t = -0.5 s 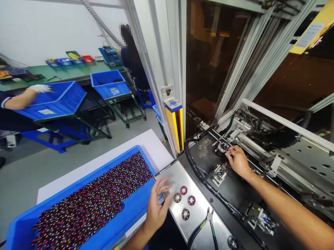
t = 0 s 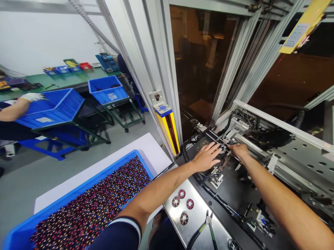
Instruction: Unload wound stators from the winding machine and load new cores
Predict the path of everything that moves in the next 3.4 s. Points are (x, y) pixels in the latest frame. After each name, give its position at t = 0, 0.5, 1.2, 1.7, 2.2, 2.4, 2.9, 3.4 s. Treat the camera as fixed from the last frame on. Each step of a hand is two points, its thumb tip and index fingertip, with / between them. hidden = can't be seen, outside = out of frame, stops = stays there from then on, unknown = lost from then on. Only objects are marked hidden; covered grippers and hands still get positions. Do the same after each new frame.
left hand: (219, 161)/(221, 151) (218, 161)/(223, 152) (225, 176)/(226, 161) (253, 198)/(257, 183) (246, 196)/(258, 182) (243, 197)/(258, 182) (262, 204)/(267, 188) outside/(325, 244)
right hand: (225, 144)/(226, 145) (224, 147)/(226, 147) (250, 186)/(252, 184) (251, 171)/(253, 170) (251, 171)/(251, 171) (269, 185)/(270, 184) (312, 241)/(310, 233) (298, 210)/(299, 210)

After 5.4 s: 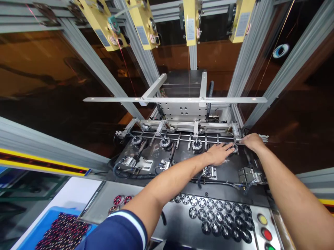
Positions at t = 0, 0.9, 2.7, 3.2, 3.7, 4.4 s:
copper-wound stator: (112, 210) hidden (107, 210) outside outside outside
left hand: (223, 161)/(235, 150) (224, 161)/(235, 150) (116, 210)/(99, 204) outside/(55, 243) outside outside

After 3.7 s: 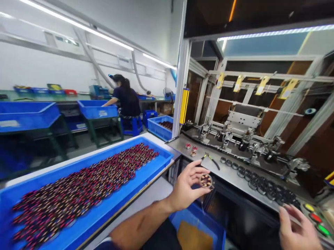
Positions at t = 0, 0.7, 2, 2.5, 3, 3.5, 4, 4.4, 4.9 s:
copper-wound stator: (206, 181) (212, 200) (211, 203) (213, 210) (213, 215) (212, 214) (215, 216) (214, 211) (215, 216)
left hand: (209, 190)/(200, 161) (215, 213)/(209, 178) (212, 210)/(211, 187) (216, 214)/(215, 196) (218, 215)/(218, 200) (218, 217)/(216, 200) (220, 221)/(220, 202) (220, 217)/(219, 200) (221, 222)/(221, 203)

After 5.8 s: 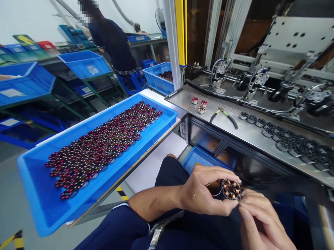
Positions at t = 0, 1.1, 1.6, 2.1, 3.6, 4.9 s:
copper-wound stator: (231, 190) (243, 197) (241, 190) (242, 195) (239, 200) hidden
left hand: (238, 205)/(245, 183) (256, 229)/(253, 189) (238, 207)/(245, 184) (227, 194)/(233, 190) (235, 226)/(237, 191) (230, 183)/(243, 188)
right hand: (241, 206)/(240, 211) (254, 205)/(251, 206) (251, 199)/(250, 199) (243, 206)/(250, 194) (250, 204)/(249, 207) unknown

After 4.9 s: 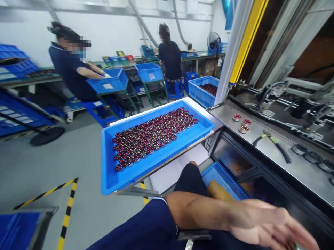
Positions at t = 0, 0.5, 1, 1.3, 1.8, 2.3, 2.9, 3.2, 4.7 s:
copper-wound stator: hidden (303, 243) (312, 245) outside (306, 232) outside (304, 248) (301, 249) (232, 175)
left hand: (291, 236)/outside (285, 239)/(277, 208) outside/(321, 235) outside/(319, 247) outside/(300, 225) outside/(316, 219) outside/(324, 245) outside/(313, 244) (235, 177)/(238, 169)

